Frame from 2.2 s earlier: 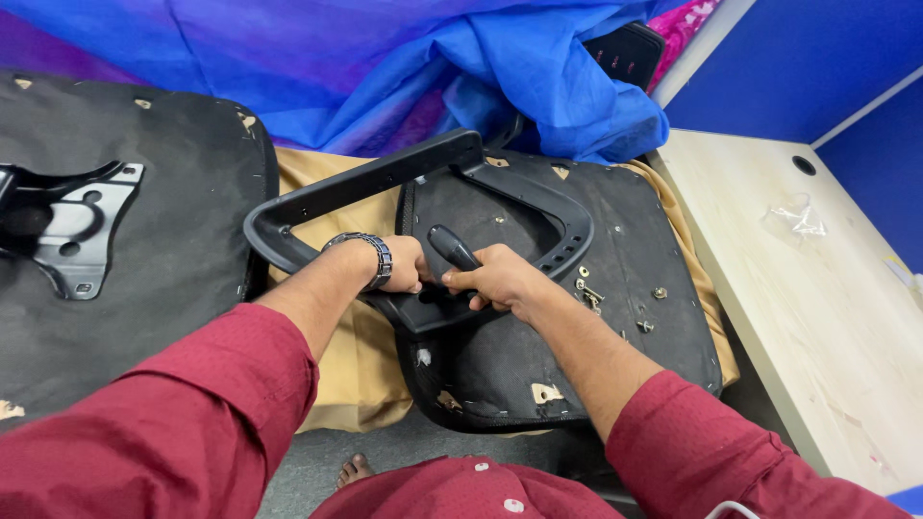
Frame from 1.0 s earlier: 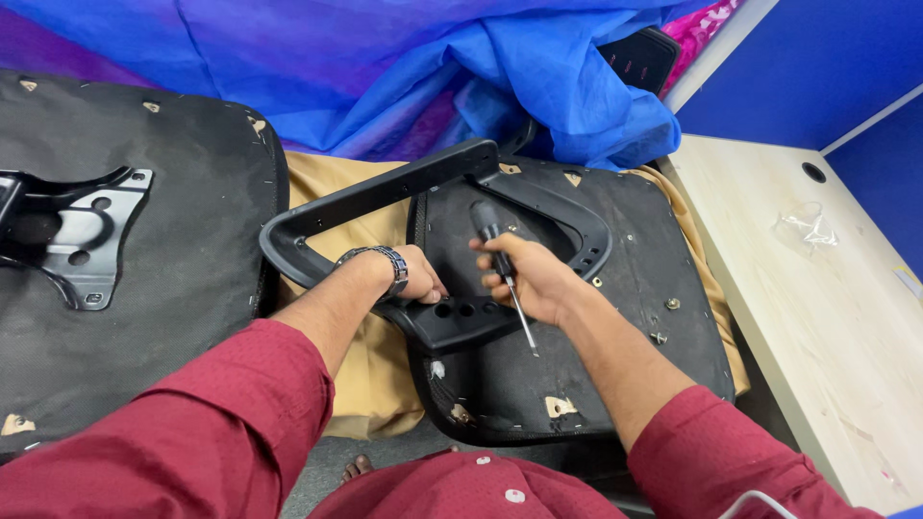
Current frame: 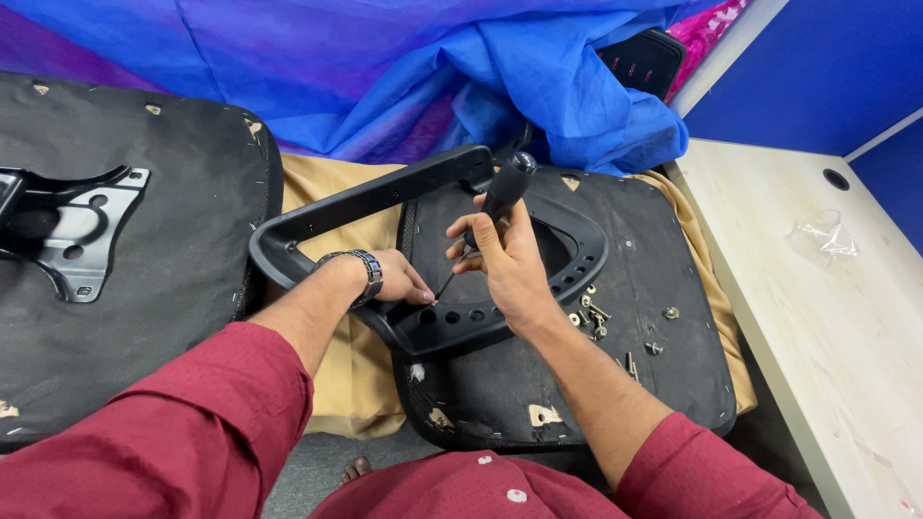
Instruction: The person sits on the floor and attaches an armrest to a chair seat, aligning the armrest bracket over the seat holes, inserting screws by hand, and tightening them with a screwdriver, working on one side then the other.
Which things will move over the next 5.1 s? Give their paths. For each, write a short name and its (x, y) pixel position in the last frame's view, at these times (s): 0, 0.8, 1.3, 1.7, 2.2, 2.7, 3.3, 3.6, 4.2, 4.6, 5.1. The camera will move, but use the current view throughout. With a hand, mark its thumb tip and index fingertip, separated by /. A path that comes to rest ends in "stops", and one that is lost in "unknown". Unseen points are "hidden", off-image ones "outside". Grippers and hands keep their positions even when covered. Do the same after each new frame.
black-handled screwdriver: (486, 219) (478, 221) (459, 220) (440, 229) (433, 230) (419, 239) stops
left hand: (429, 300)/(430, 296) (432, 301)/(433, 297) (427, 300)/(427, 292) (453, 280)/(436, 264) (443, 275)/(431, 267) (432, 279)/(423, 270) (435, 283)/(425, 262) (430, 279)/(432, 270) (436, 278)/(422, 272) (428, 283)/(432, 279) (434, 283)/(427, 279)
right hand: (481, 213)/(477, 201) (470, 220)/(469, 205) (445, 242)/(443, 209) (418, 253)/(426, 223) (420, 252)/(420, 218) (416, 261)/(406, 239) (417, 260)/(428, 232) (415, 260)/(411, 240) (403, 265)/(423, 238) (412, 265)/(436, 237) (417, 269)/(416, 233)

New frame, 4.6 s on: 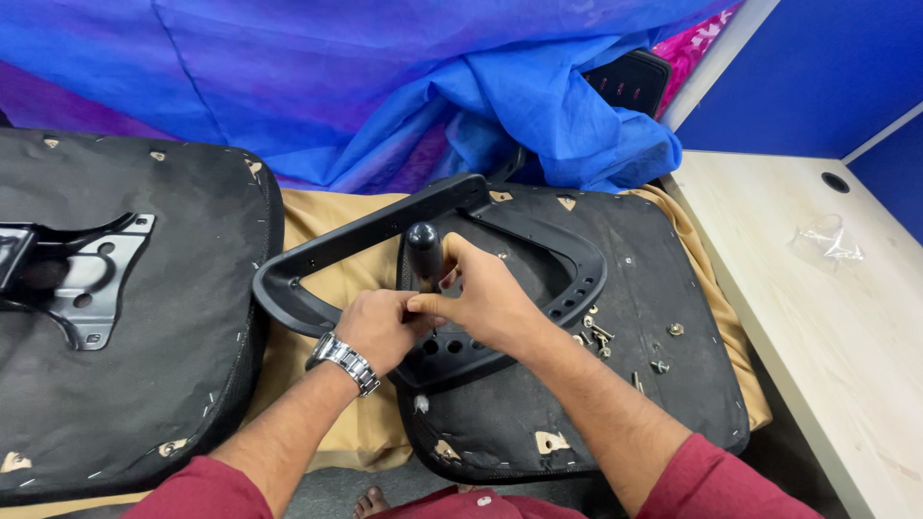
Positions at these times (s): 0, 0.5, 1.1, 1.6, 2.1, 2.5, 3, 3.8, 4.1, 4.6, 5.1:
left hand: (433, 319)/(437, 315) (439, 319)/(432, 314) (443, 324)/(432, 323) (444, 321)/(433, 316) (442, 320)/(428, 317) (441, 324)/(428, 322) (443, 328)/(422, 332) (442, 331)/(421, 335) (440, 326)/(421, 313) stops
right hand: (416, 304)/(437, 275) (420, 310)/(418, 273) (425, 305)/(437, 275) (418, 307)/(439, 275) (417, 305)/(438, 274) (419, 308)/(434, 278) (421, 313)/(421, 291) (418, 317)/(420, 296) (414, 311)/(405, 288) stops

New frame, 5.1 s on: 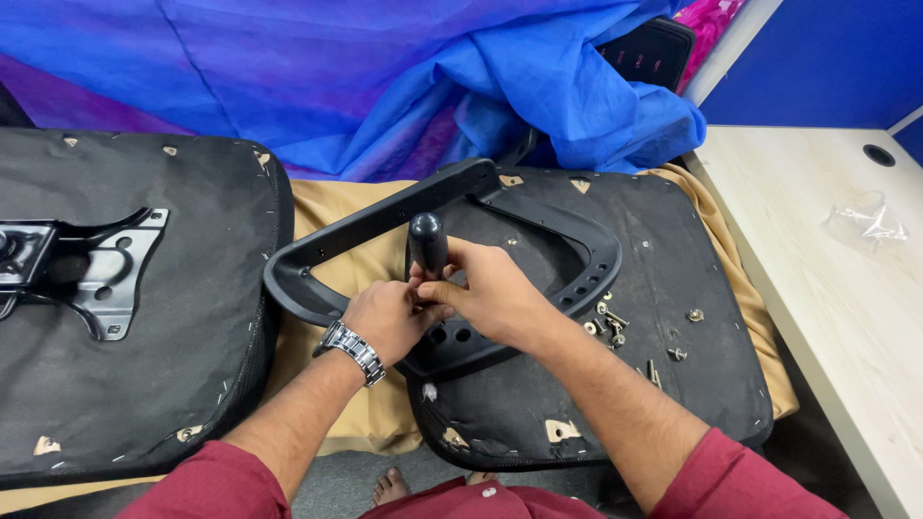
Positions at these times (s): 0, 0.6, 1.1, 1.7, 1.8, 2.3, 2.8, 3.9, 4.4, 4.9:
black-handled screwdriver: (431, 268) (432, 263) (427, 267) (428, 263) (428, 261) (432, 262) (439, 260) (438, 263) (442, 253) (443, 257)
right hand: (416, 291)/(417, 276) (423, 285)/(417, 265) (428, 297)/(422, 275) (416, 292)/(433, 264) (421, 294)/(412, 263) (414, 289)/(413, 266) (422, 286)/(422, 267) (413, 296)/(422, 265) (433, 281)/(421, 257) (429, 283)/(430, 266)

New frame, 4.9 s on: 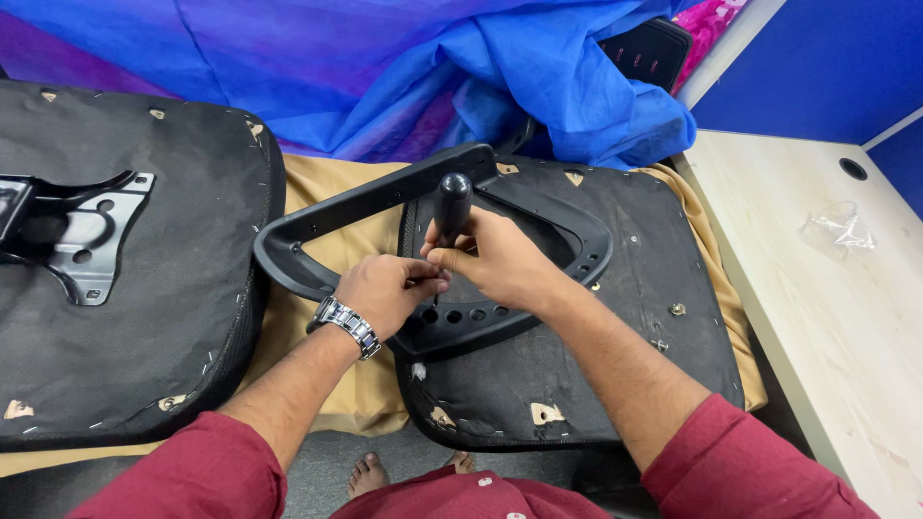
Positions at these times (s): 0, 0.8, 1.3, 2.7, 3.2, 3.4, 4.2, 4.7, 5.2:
black-handled screwdriver: (447, 234) (432, 245) (428, 242) (437, 245) (445, 248) (435, 246) (433, 242) (442, 244) (448, 240)
left hand: (447, 284)/(439, 277) (448, 289)/(438, 286) (445, 289)/(439, 282) (442, 287)/(430, 283) (440, 295)/(430, 288) (437, 289)/(423, 290) (445, 289)/(433, 285) (440, 291)/(434, 286) (441, 287)/(438, 278)
right hand: (433, 257)/(435, 241) (423, 269)/(426, 242) (426, 268)/(420, 248) (422, 272)/(426, 253) (425, 276)/(442, 252) (418, 270)/(418, 242) (417, 265)/(412, 234) (423, 274)/(444, 242) (422, 269)/(442, 240)

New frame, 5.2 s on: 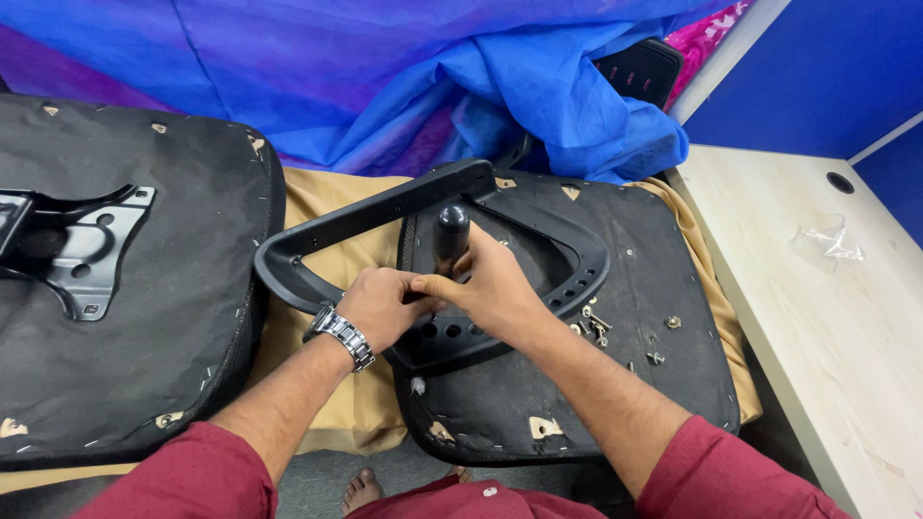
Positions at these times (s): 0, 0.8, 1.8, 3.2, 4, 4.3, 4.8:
black-handled screwdriver: (446, 258) (438, 260) (465, 253) (435, 263) stops
right hand: (421, 287)/(440, 259) (412, 286)/(430, 253) (446, 273)/(449, 262) (423, 290)/(438, 260) (426, 293)/(421, 269) (418, 287)/(409, 259) (424, 287)/(418, 263)

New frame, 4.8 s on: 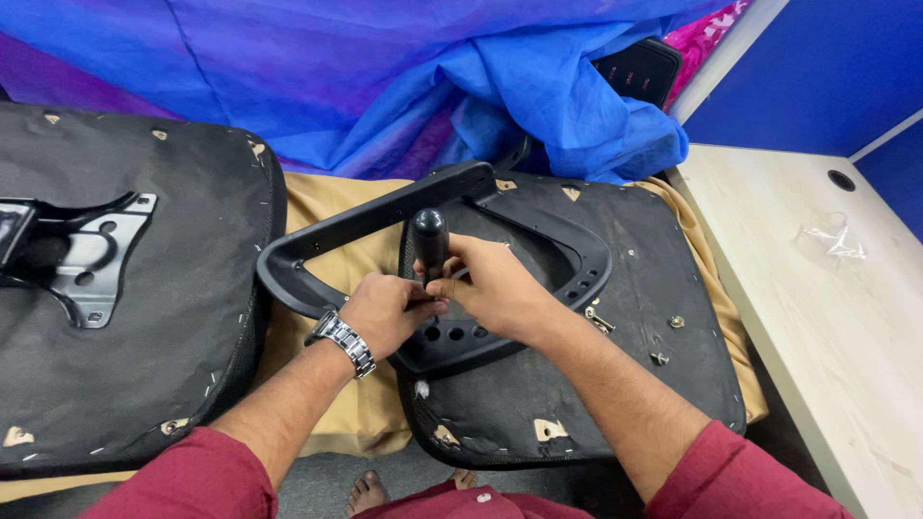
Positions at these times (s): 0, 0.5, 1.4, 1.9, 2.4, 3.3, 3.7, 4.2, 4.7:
black-handled screwdriver: (431, 262) (442, 262) (437, 273) (473, 252) (641, 303) (608, 291) (547, 299) (530, 299) (589, 338)
black plastic loop armrest: (414, 196) (414, 196) (414, 196) (414, 196) (416, 204) (454, 158) (409, 183) (382, 188) (383, 192)
left hand: (443, 309)/(434, 306) (443, 315)/(435, 308) (441, 314)/(434, 309) (443, 316)/(441, 301) (483, 336)/(448, 329) (436, 361)/(458, 309) (366, 376)/(392, 328) (434, 368)/(419, 328) (473, 328)/(463, 330)
right hand: (424, 291)/(418, 267) (423, 294)/(439, 266) (418, 300)/(434, 264) (450, 276)/(469, 257) (625, 289)/(627, 284) (573, 287)/(590, 296) (513, 309)/(542, 306) (496, 306)/(519, 302) (563, 322)/(560, 324)

